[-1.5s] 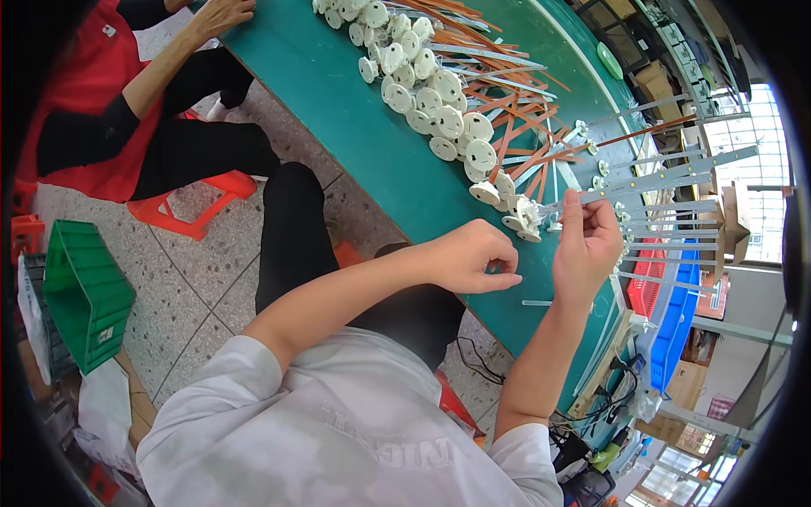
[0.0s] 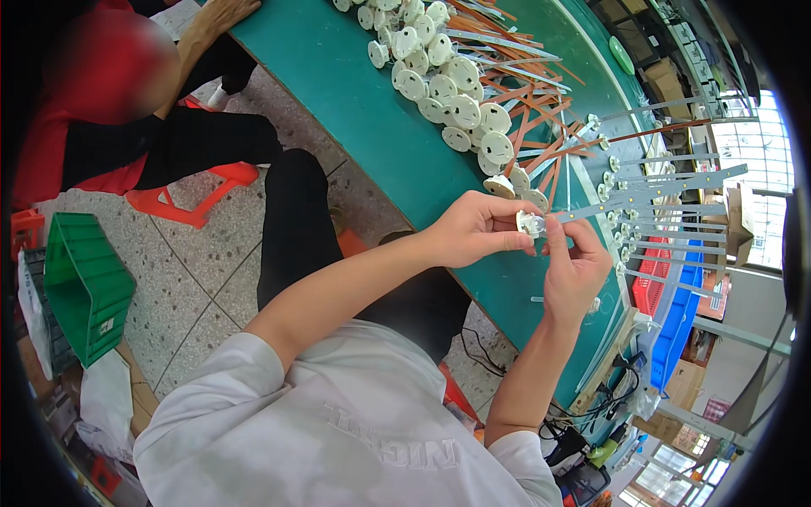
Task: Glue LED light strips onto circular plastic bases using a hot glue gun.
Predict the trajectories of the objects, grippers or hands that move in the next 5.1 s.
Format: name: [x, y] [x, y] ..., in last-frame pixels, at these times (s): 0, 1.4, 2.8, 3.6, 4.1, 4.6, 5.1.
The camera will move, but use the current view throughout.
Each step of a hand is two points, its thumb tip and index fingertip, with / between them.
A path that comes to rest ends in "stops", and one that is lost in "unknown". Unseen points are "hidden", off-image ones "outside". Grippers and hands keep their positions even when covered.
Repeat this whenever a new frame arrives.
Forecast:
LED strip with round white plastic base: [637, 198] [599, 200] [599, 197] [616, 188] [632, 156] [640, 173] [636, 172]
left hand: [526, 243]/[543, 215] [470, 155]/[477, 99] [480, 132]/[481, 103] [479, 127]/[481, 100] [489, 129]/[491, 94] [496, 131]/[497, 97] [497, 130]/[489, 92]
right hand: [550, 217]/[546, 226] [507, 140]/[513, 132] [508, 132]/[510, 129] [509, 123]/[514, 119] [521, 112]/[526, 105] [526, 113]/[533, 109] [528, 112]/[529, 112]

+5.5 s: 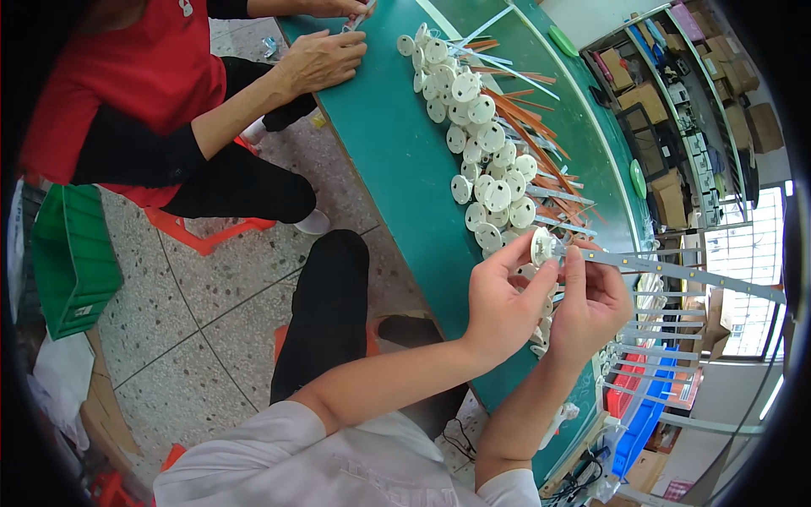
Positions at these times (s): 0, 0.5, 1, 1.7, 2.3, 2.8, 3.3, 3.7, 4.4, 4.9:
LED strip with round white plastic base: [661, 269] [664, 283] [665, 288] [668, 303] [667, 305] [665, 299] [661, 299] [660, 302] [664, 305] [622, 326]
left hand: [549, 263]/[547, 231] [546, 254]/[543, 224] [549, 258]/[548, 227] [551, 251]/[553, 224] [549, 250]/[553, 225] [545, 249]/[550, 228] [551, 255]/[544, 221] [553, 256]/[547, 222] [551, 263]/[549, 228] [516, 328]/[537, 298]
right hand: [573, 249]/[577, 240] [566, 249]/[568, 239] [570, 249]/[572, 239] [574, 250]/[575, 242] [571, 250]/[576, 240] [567, 247]/[571, 238] [571, 247]/[574, 238] [570, 250]/[574, 242] [576, 258]/[579, 249] [537, 319]/[538, 315]

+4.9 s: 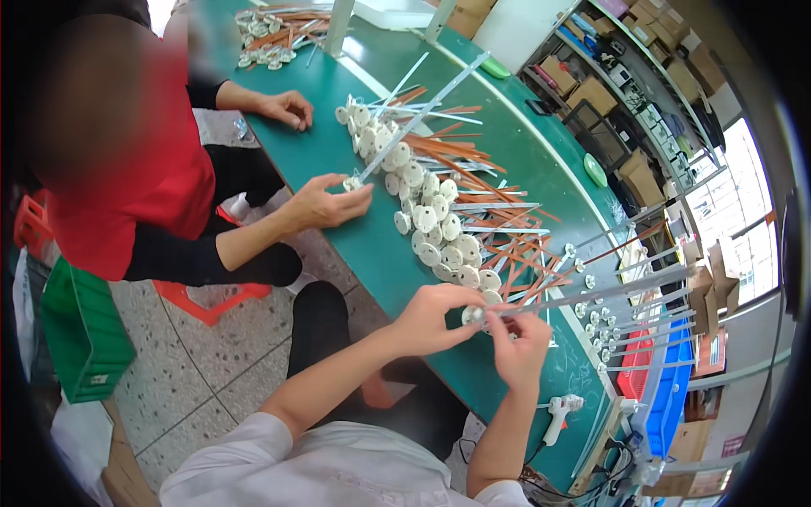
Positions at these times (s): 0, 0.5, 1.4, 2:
LED strip with round white plastic base: [578, 299] [528, 329] [543, 328] [550, 334]
left hand: [476, 327]/[488, 296] [463, 343]/[481, 315] [458, 349]/[460, 329] [451, 353]/[461, 333]
right hand: [493, 315]/[494, 311] [472, 335]/[475, 327] [500, 345]/[510, 332] [535, 367]/[538, 362]

